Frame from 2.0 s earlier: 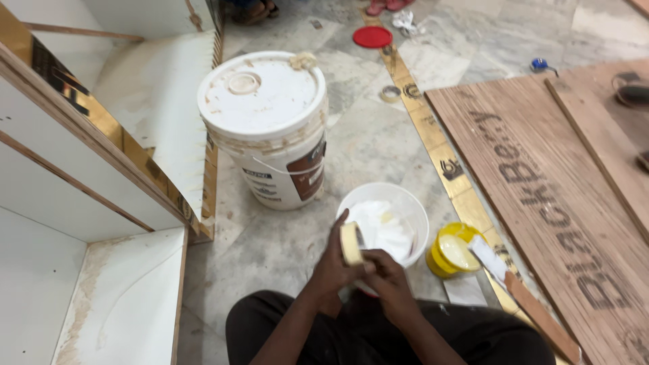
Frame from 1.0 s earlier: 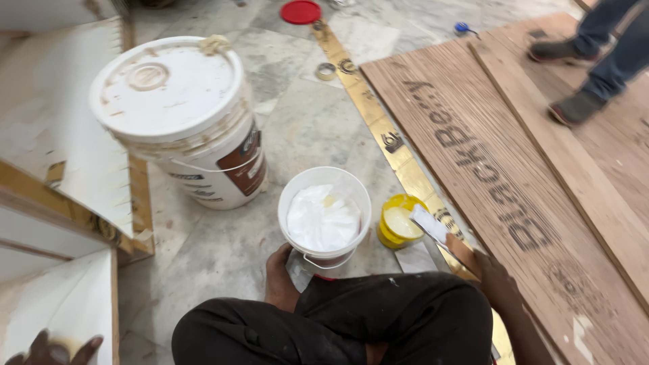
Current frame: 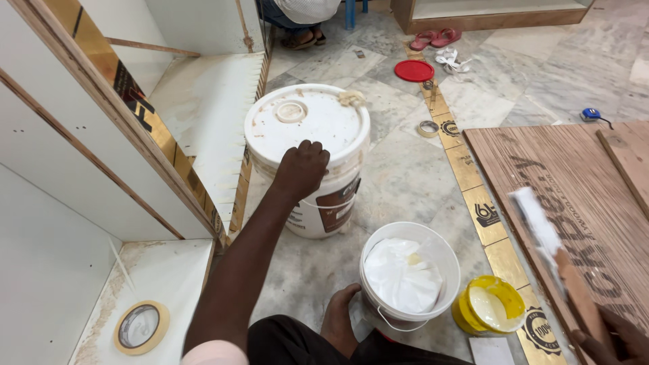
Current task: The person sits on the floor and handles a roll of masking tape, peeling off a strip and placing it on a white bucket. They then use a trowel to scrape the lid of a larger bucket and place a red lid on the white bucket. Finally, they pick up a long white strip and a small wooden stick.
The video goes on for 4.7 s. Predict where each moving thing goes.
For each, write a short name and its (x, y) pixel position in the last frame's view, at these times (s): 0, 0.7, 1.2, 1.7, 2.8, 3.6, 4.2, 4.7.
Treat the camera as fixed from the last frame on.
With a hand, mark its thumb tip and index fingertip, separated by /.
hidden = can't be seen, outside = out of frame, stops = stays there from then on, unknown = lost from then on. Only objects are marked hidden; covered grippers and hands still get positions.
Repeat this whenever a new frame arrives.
glue-coated wooden stick: (566, 274) (410, 193) (393, 207) (396, 211) (333, 130) (292, 193) (230, 193) (187, 212)
large white adhesive bucket: (312, 180) (311, 226) (305, 229) (313, 232) (290, 261) (277, 298) (281, 293) (291, 258)
large white bucket lid: (307, 125) (309, 175) (302, 177) (311, 184) (290, 237) (293, 310) (292, 314) (274, 330)
left hand: (325, 174)/(320, 164) (349, 234)/(335, 221) (342, 237)/(324, 226) (296, 180)/(285, 171) (263, 165)/(251, 160) (275, 199)/(274, 207) (300, 208)/(269, 220) (295, 185)/(268, 193)
right hand: (567, 323)/(593, 301) (387, 203)/(390, 207) (378, 205)/(375, 216) (381, 215)/(376, 219) (349, 162)/(349, 155) (329, 220)/(340, 204) (310, 230)/(321, 212) (303, 247)/(329, 225)

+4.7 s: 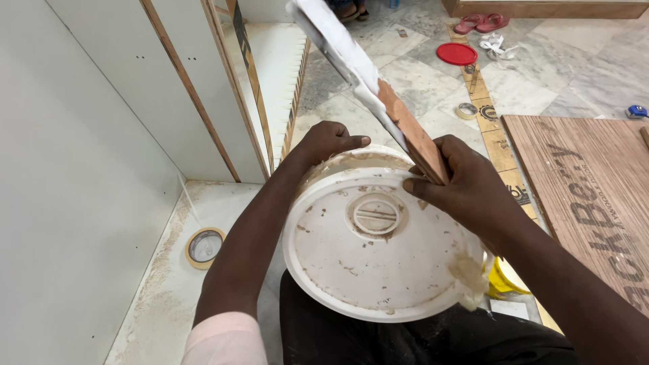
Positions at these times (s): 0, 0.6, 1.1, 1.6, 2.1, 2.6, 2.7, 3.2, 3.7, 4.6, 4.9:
glue-coated wooden stick: (393, 109) (394, 51) (304, 79) (335, 123) (384, 106) (408, 135) (385, 138) hidden hidden hidden hidden
large white adhesive bucket: (360, 208) (358, 174) (319, 193) (331, 189) (337, 164) (337, 164) (337, 164) (337, 164) (337, 164) (343, 182) (343, 182)
large white bucket lid: (383, 244) (417, 199) (377, 190) (393, 191) (368, 274) (337, 258) (336, 256) (407, 174) (354, 141) (347, 140) (345, 139)
left hand: (367, 143)/(338, 151) (337, 102)/(321, 123) (275, 120)/(282, 114) (290, 153)/(286, 137) (305, 223)/(307, 211) (305, 247)/(301, 238) (304, 246)/(300, 237) (309, 151)/(300, 134) (293, 139)/(282, 134) (297, 142)/(270, 133) (286, 145)/(272, 129)
right hand: (402, 185)/(422, 171) (429, 158)/(467, 115) (389, 168)/(425, 117) (422, 208)/(451, 147) (430, 189)/(464, 135) (397, 139)/(395, 134) (379, 139)/(376, 136) (484, 116)/(476, 107) (417, 154)/(423, 146) (397, 152)/(413, 132) (401, 150)/(415, 132)

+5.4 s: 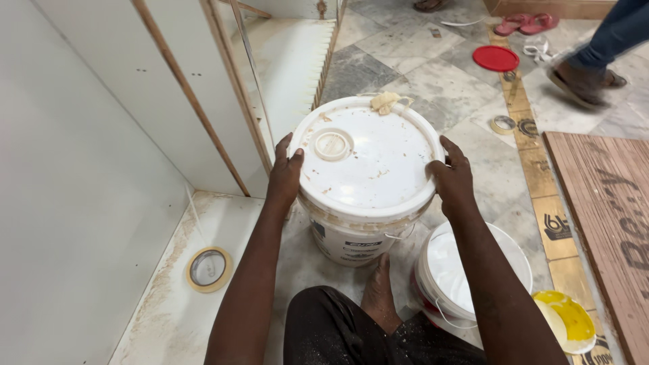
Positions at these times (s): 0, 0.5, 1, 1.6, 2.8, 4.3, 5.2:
large white adhesive bucket: (360, 208) (358, 204) (360, 195) (403, 175) (493, 155) stops
large white bucket lid: (366, 157) (363, 154) (368, 147) (415, 122) (533, 96) stops
left hand: (300, 150)/(291, 135) (296, 150)/(288, 133) (293, 143)/(285, 127) (334, 118)/(331, 110) (359, 246)/(358, 269) (254, 261)/(246, 237) (406, 281)/(388, 265)
right hand: (430, 168)/(441, 139) (386, 92)/(417, 37) (375, 154)/(380, 128) (440, 155)/(464, 134) (487, 336)/(488, 355) outside outside

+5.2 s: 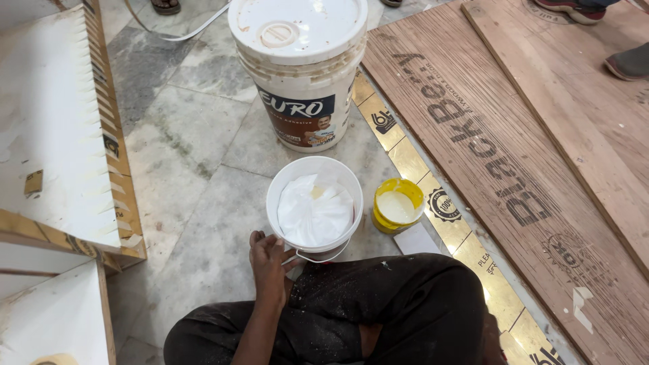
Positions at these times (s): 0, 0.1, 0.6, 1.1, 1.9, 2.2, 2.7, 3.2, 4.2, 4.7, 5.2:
left hand: (279, 240)/(264, 233) (277, 248)/(271, 248) (296, 255)/(284, 255) (296, 239)/(305, 242) (295, 221)/(287, 211) (299, 209)/(295, 218) (299, 213)/(293, 218) (285, 213)/(296, 223) (284, 214)/(286, 223) (264, 196)/(268, 203) (247, 124)/(246, 111)
right hand: (462, 312)/(468, 305) (467, 310)/(472, 304) (480, 258)/(479, 261) (471, 231)/(467, 230) outside outside (306, 53)/(321, 1) (288, 49)/(304, 39) (337, 158)/(353, 142) (332, 169)/(353, 149) (335, 165)/(350, 150)

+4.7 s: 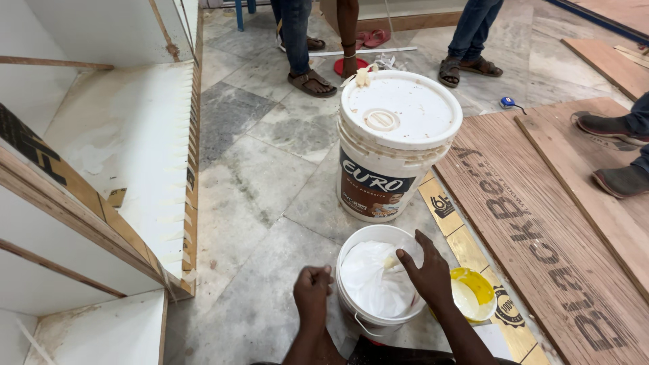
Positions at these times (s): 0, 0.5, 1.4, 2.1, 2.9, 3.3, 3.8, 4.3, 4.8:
red plastic lid: (351, 67) (351, 67) (351, 67) (386, 162) (345, 255) (349, 261) (351, 258) (353, 257) (360, 269)
small white glue bucket: (380, 279) (382, 278) (373, 279) (370, 270) (358, 274) stops
left hand: (327, 265)/(328, 274) (327, 195)/(325, 182) (339, 131)/(320, 137) (344, 159)/(342, 157) (303, 250)/(299, 243) (311, 251)/(304, 245) (315, 244)/(309, 242) (316, 239)/(317, 222) (338, 221)/(329, 194)
right hand: (399, 251)/(419, 233) (404, 249)/(418, 235) (378, 262)/(399, 238) (392, 251)/(401, 238) (387, 282)/(380, 273) (399, 259)/(400, 249) (391, 244)/(393, 236) (387, 239)/(394, 224) (350, 254)/(358, 225)

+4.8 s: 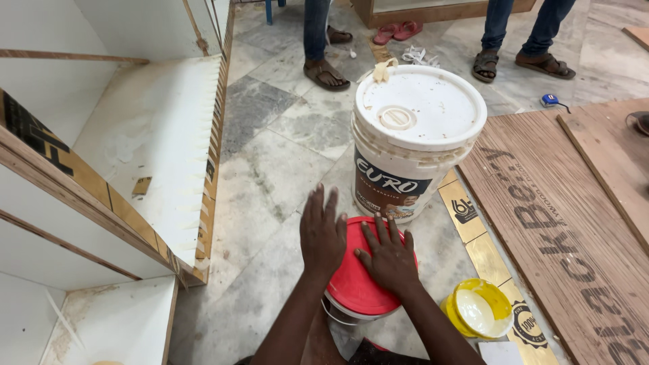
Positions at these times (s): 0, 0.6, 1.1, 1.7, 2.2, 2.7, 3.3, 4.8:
red plastic lid: (365, 266) (370, 256) (364, 215) (359, 221) (359, 221) (359, 221) (359, 221) hidden
small white glue bucket: (362, 280) (367, 270) (362, 236) (353, 230) stops
left hand: (343, 215)/(334, 188) (338, 268)/(319, 252) (336, 228)/(313, 219) (306, 276)/(309, 248) (322, 261)/(305, 239) (372, 206)/(377, 208) outside/(379, 346) (371, 306)/(363, 313)
right hand: (356, 250)/(366, 221) (396, 275)/(420, 259) (388, 227)/(406, 212) (329, 329)/(323, 292) outside outside outside/(343, 352) outside

